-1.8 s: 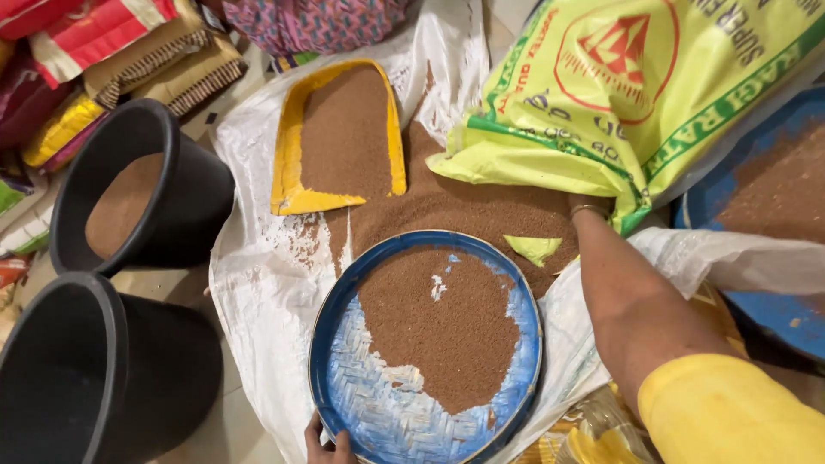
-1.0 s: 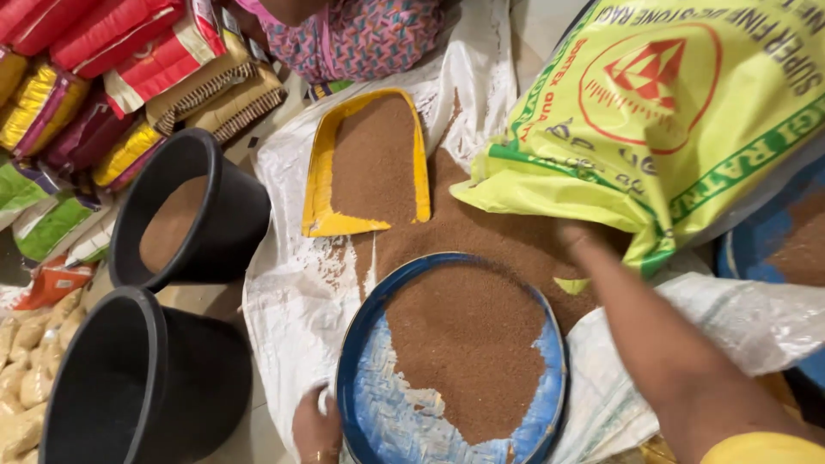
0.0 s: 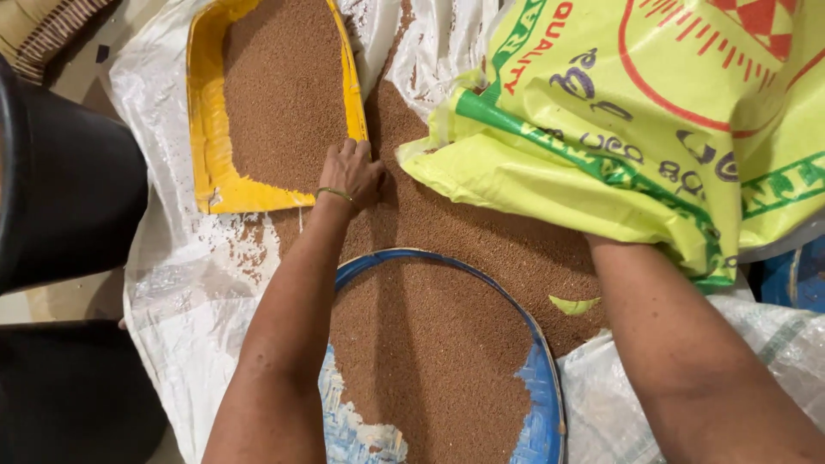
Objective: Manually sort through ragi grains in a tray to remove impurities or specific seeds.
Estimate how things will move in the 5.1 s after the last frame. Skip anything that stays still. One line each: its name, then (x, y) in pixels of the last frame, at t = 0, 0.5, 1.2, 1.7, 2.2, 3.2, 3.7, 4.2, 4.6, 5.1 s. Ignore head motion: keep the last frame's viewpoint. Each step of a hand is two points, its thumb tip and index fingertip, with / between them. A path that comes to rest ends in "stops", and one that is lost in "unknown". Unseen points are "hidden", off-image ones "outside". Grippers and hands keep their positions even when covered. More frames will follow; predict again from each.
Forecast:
yellow winnowing pan: (277, 103) (254, 112) (291, 151) stops
left hand: (372, 178)/(372, 174) (389, 132)/(389, 123) (412, 314)/(414, 297) (348, 244)/(328, 227) (402, 195)/(403, 188) (394, 404)/(392, 386) (360, 266)/(356, 272) (450, 232)/(447, 239) (431, 365)/(432, 341) (379, 322)/(380, 303)
right hand: (550, 230)/(554, 236) (503, 216)/(509, 218) (442, 365)/(454, 340) (516, 300)/(539, 267) (502, 272)/(527, 242) (485, 362)/(493, 358) (470, 274)/(502, 269) (479, 261)/(490, 257) (465, 397)/(448, 354) (476, 328)/(479, 304)

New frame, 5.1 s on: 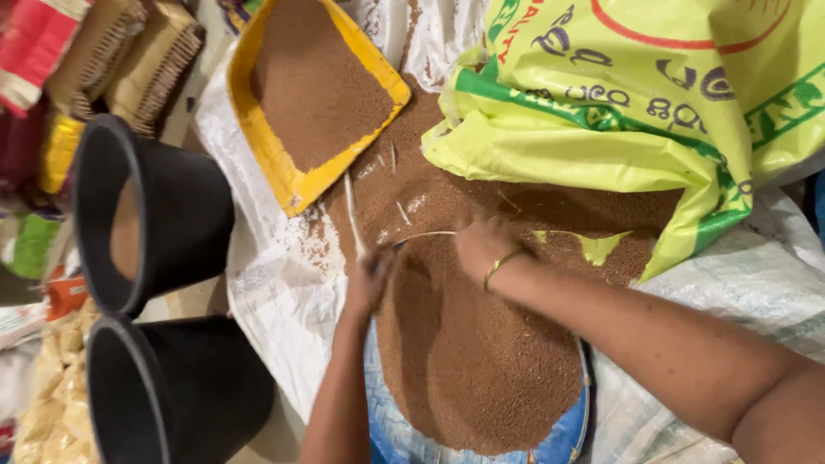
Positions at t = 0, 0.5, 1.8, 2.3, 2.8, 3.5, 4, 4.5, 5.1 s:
round blue woven tray: (470, 358) (470, 358) (470, 358) (470, 358) (485, 331) (482, 253) (472, 248) (467, 279) (470, 288)
left hand: (391, 259)/(391, 244) (434, 116)/(436, 98) (458, 186)/(451, 182) (373, 288)/(376, 276) (356, 385)/(333, 369) (385, 336)/(367, 323) (410, 320)/(385, 313) (401, 340)/(378, 331) (380, 340)/(395, 333)
right hand: (469, 249)/(472, 230) (465, 195)/(479, 195) (488, 199)/(505, 171) (432, 234)/(446, 225) (474, 275)/(462, 234) (516, 238)/(513, 214) (459, 280)/(438, 258) (461, 219)/(444, 181) (475, 331)/(444, 297)

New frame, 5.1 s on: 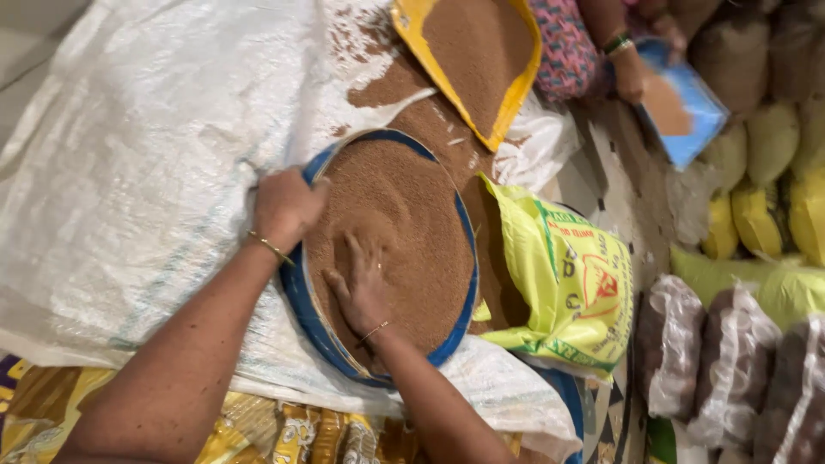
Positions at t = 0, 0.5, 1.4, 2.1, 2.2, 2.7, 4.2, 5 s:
left hand: (327, 182)/(304, 188) (310, 195)/(296, 183) (324, 189)/(295, 162) (333, 180)/(302, 153) (332, 179)/(301, 153) (331, 182)/(300, 154) stops
right hand: (331, 274)/(355, 234) (377, 182)/(392, 156) (427, 286)/(446, 268) (321, 320)/(349, 293) (318, 308)/(336, 279) (431, 278)/(429, 270) (419, 259)/(419, 256) (400, 246)/(399, 242)

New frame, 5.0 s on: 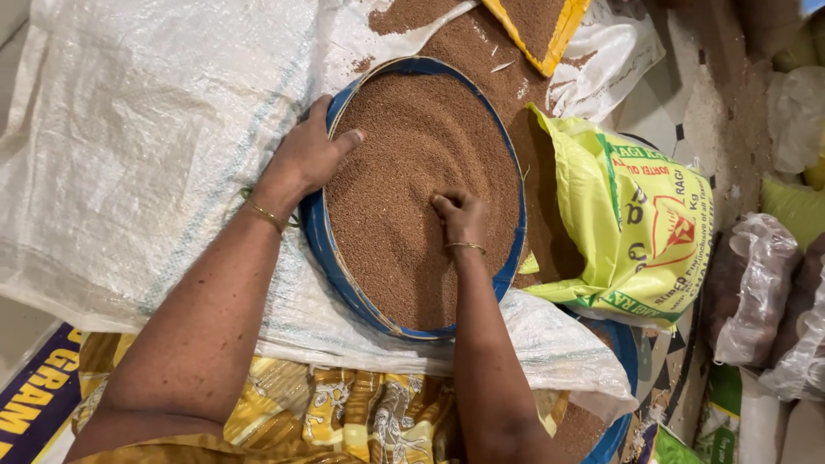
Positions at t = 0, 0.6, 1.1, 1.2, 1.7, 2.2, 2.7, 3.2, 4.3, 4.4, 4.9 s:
right hand: (436, 197)/(435, 193) (429, 211)/(427, 208) (452, 215)/(451, 213) (440, 215)/(438, 212) (459, 191)/(457, 194) (444, 181)/(441, 181) (417, 203)/(414, 202) (423, 198)/(423, 199) (408, 164)/(406, 163) (408, 170)/(405, 171) (406, 238)/(403, 237)

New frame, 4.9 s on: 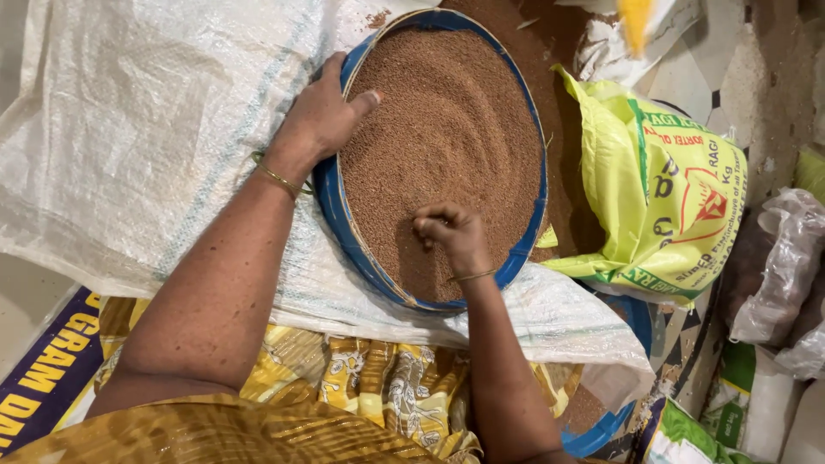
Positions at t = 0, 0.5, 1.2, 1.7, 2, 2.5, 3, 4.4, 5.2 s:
right hand: (421, 216)/(418, 214) (430, 224)/(429, 221) (441, 225)/(441, 222) (405, 229)/(406, 222) (445, 231)/(444, 229) (420, 246)/(419, 243) (419, 218)/(422, 210) (447, 187)/(446, 184) (440, 211)/(437, 208)

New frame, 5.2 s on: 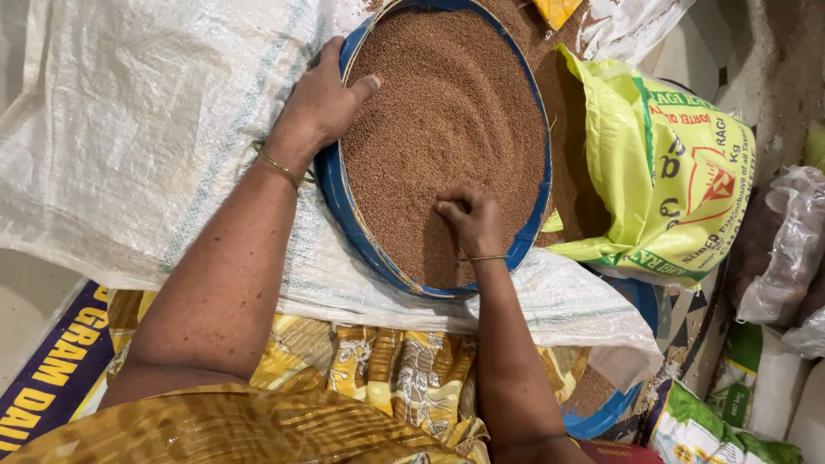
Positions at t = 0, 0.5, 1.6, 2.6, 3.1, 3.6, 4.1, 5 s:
right hand: (445, 201)/(442, 198) (441, 204)/(437, 205) (444, 206)/(443, 208) (438, 224)/(435, 220) (429, 226)/(428, 222) (428, 233)/(429, 227) (439, 220)/(437, 217) (368, 200)/(366, 194)

